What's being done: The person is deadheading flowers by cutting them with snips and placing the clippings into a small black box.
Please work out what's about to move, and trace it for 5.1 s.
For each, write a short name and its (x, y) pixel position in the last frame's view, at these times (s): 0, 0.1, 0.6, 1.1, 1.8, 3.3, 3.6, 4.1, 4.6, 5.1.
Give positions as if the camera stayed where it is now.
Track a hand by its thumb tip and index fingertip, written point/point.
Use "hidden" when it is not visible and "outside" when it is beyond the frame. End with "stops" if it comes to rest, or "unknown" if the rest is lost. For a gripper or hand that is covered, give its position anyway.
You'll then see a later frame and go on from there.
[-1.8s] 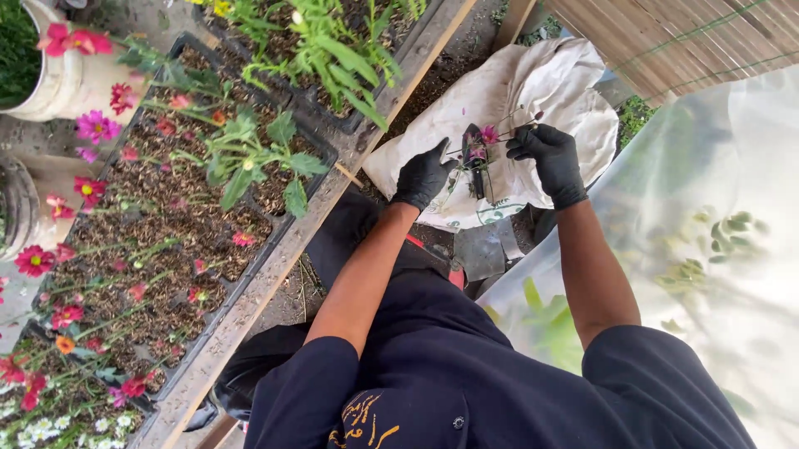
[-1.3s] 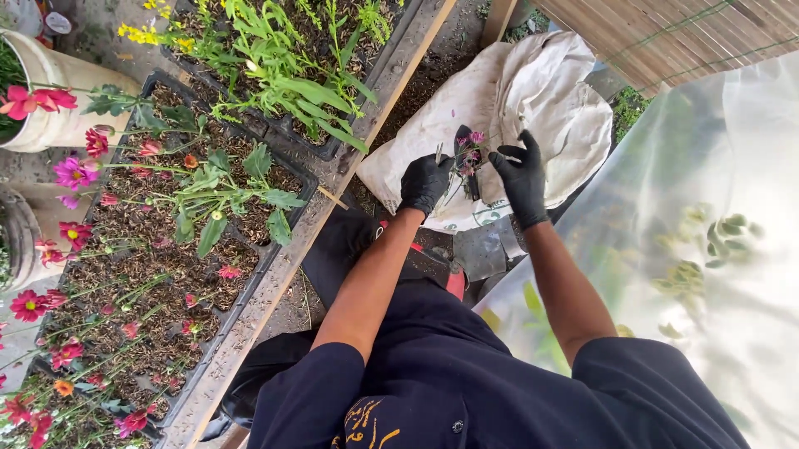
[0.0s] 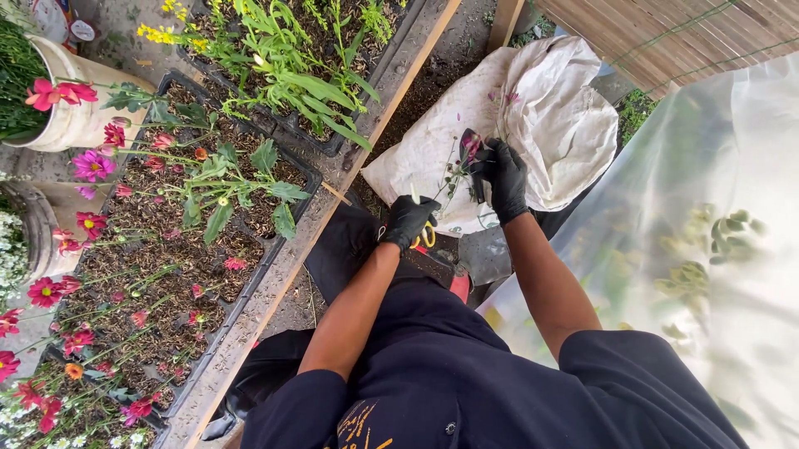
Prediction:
yellow-handled snips: (422, 221) (414, 226) (399, 242) (395, 247) (377, 277) (218, 292) (202, 347) (221, 347) (242, 330) (243, 335)
green stem with pink buds: (447, 175) (440, 175) (427, 177) (419, 180) (432, 197) (225, 228) (220, 229) (210, 247) (210, 260) (209, 260)
branched sprig of pink flowers: (481, 140) (480, 143) (482, 124) (477, 128) hidden (472, 155) stops
small red flower cutting: (235, 263) (235, 263) (235, 263) (235, 263) (235, 263) (213, 279) (193, 329) (220, 329) (241, 312) (242, 316)
left hand: (435, 207)/(436, 215) (429, 208)/(430, 214) (420, 221)/(419, 229) (422, 224)/(420, 243) (395, 253)/(394, 245) (229, 278)/(211, 272) (208, 330)/(190, 323) (232, 330)/(217, 325) (252, 317)/(239, 312) (250, 316)/(236, 311)
right hand: (499, 142)/(488, 143) (498, 142)/(486, 140) (496, 145)/(482, 139) (483, 148)/(473, 147) (432, 196)/(427, 192) (232, 260)/(225, 249) (233, 260)/(228, 248) (234, 267)/(234, 263) (224, 271)/(218, 265) (240, 279)/(220, 263)

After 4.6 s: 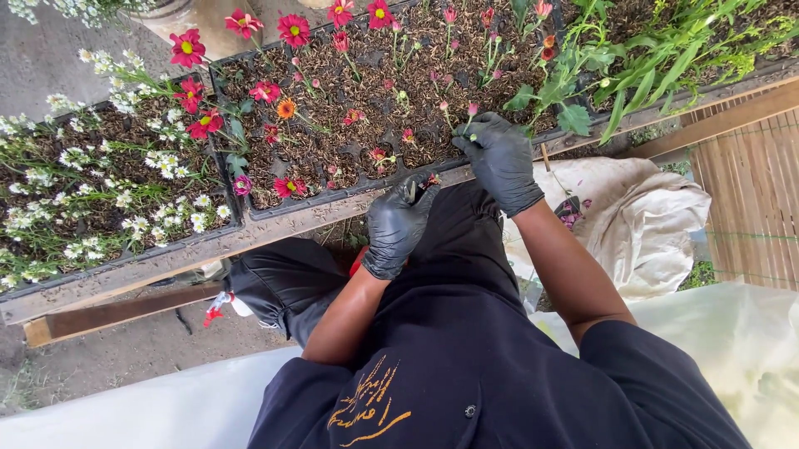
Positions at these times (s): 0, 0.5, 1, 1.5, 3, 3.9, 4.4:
yellow-handled snips: (412, 195) (417, 198) (453, 217) (502, 227) (505, 224) (501, 231) (495, 227)
small red flower cutting: (433, 180) (439, 183) (476, 197) (530, 213) hidden hidden hidden
left hand: (431, 191)/(425, 179) (439, 188)/(433, 176) (477, 196)/(473, 189) (534, 216)/(529, 208) (520, 215)/(520, 211) (520, 222)/(521, 217) (511, 218)/(513, 213)
right hand: (458, 138)/(460, 130) (474, 153)/(484, 128) (469, 215)/(476, 195) (527, 212)/(533, 207) (543, 228)/(542, 230) (568, 228)/(567, 231) (567, 246)/(567, 249)

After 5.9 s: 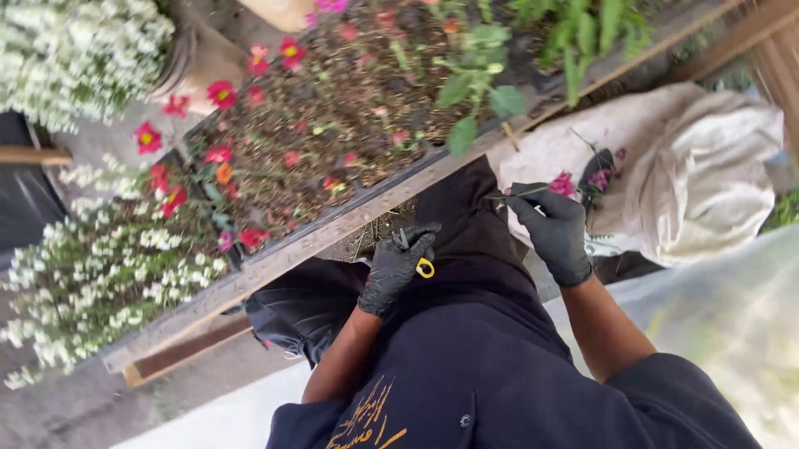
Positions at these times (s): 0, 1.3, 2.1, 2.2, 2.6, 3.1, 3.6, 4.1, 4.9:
yellow-handled snips: (416, 257) (375, 184) (350, 235) (350, 236) (346, 241) (352, 245) (356, 245) (355, 252) (417, 245)
small magenta flower cutting: (559, 186) (404, 165) (359, 162) (361, 160) (357, 157) (368, 159) (348, 161) stops
small red and yellow flower cutting: (350, 158) (371, 152) (346, 202) (347, 205) (345, 209) (351, 213) (353, 212) (359, 215) hidden
left hand: (438, 235)/(438, 229) (374, 169)/(373, 172) (346, 217)/(336, 211) (347, 217)/(339, 212) (346, 222)/(337, 216) (352, 222)/(344, 217) (359, 219)/(354, 214) (358, 221)/(351, 215) (437, 219)/(435, 218)
right hand: (505, 194)/(510, 190) (376, 178)/(377, 166) (355, 172)/(358, 165) (359, 172)/(366, 168) (362, 170)/(368, 168) (370, 169)/(379, 168) (366, 187)/(361, 176) (367, 227)/(361, 223) (560, 225)/(561, 224)

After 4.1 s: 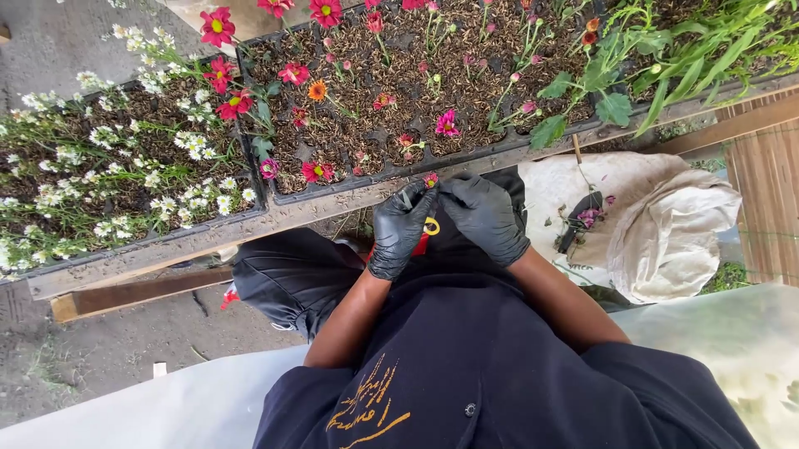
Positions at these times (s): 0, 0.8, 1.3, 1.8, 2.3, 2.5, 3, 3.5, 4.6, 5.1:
yellow-handled snips: (421, 216) (466, 227) (494, 218) (494, 218) (500, 218) (504, 220) (459, 229) (391, 229) (391, 152) (395, 149)
large pink flower cutting: hidden hidden hidden (579, 223) (585, 227) (608, 226) (638, 191) (514, 169) (467, 160) (468, 156)
left hand: (433, 185)/(428, 177) (491, 207)/(486, 205) (510, 200)/(508, 197) (505, 202)/(503, 196) (510, 202)/(511, 197) (519, 208)/(518, 203) (482, 208)/(477, 204) (397, 203)/(394, 196) (402, 154)/(394, 149) (406, 149)/(396, 141)
right hand: (438, 194)/(436, 188) (559, 247)/(558, 246) (567, 237)/(566, 240) (564, 223)/(556, 230) (572, 224)/(571, 225) (597, 224)/(595, 224) (607, 193)/(609, 193) (488, 181)/(498, 175) (444, 176)/(462, 159) (444, 170)/(458, 157)

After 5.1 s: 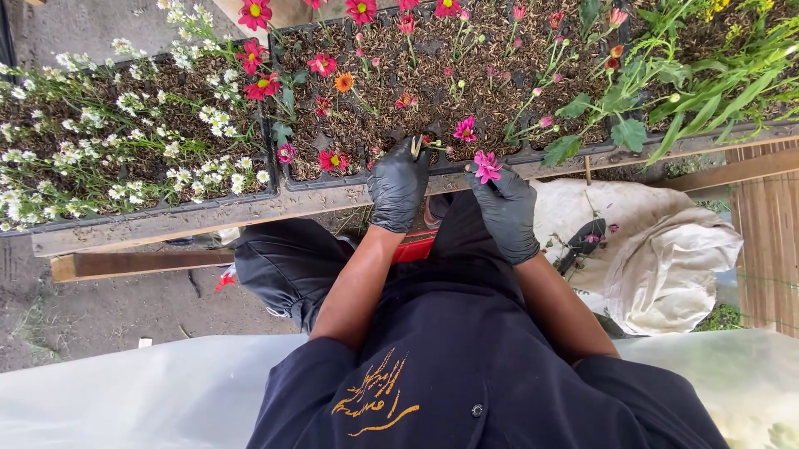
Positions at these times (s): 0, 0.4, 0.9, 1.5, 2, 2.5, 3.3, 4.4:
yellow-handled snips: (415, 152) (422, 152) (412, 187) (400, 224) (396, 220) (398, 219) (401, 222) (556, 239)
large pink flower cutting: (487, 166) (488, 164) (474, 160) (426, 141) (419, 141) (421, 146) (418, 153) (418, 153)
small red bud cutting: (427, 141) (433, 145) (428, 171) (421, 209) (417, 205) (417, 203) (422, 208) (549, 235)
left hand: (425, 153)/(416, 145) (432, 157)/(425, 140) (419, 176)/(418, 164) (413, 212)/(411, 203) (410, 206)/(409, 198) (413, 204)/(409, 195) (417, 212)/(414, 204) (595, 235)/(579, 229)
right hand: (461, 177)/(476, 166) (461, 176)/(479, 163) (453, 169)/(466, 158) (428, 158)/(433, 158) (419, 153)/(427, 156) (424, 158)/(432, 157) (436, 172)/(437, 155) (548, 243)/(550, 242)

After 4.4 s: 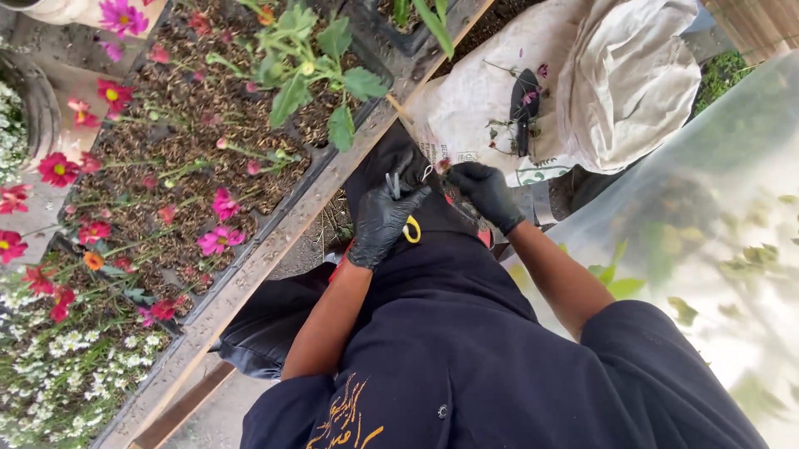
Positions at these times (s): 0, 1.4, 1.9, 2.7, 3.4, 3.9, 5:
yellow-handled snips: (403, 212) (394, 204) (439, 174) (410, 211) (331, 304) (331, 321) (257, 325)
branched sprig of pink flowers: (528, 97) (526, 90) (510, 118) (452, 106) (329, 186) (187, 262) (167, 311)
left hand: (436, 180)/(421, 183) (415, 176)/(408, 165) (466, 154)/(462, 128) (450, 169)/(442, 162) (350, 247)/(338, 242) (231, 315)/(225, 315) (188, 366)/(183, 369)
right hand: (445, 176)/(449, 171) (493, 89)/(493, 92) (465, 157)/(468, 156) (418, 229)/(411, 215) (324, 322)/(316, 285) (339, 349)/(318, 311) (273, 347)/(252, 323)

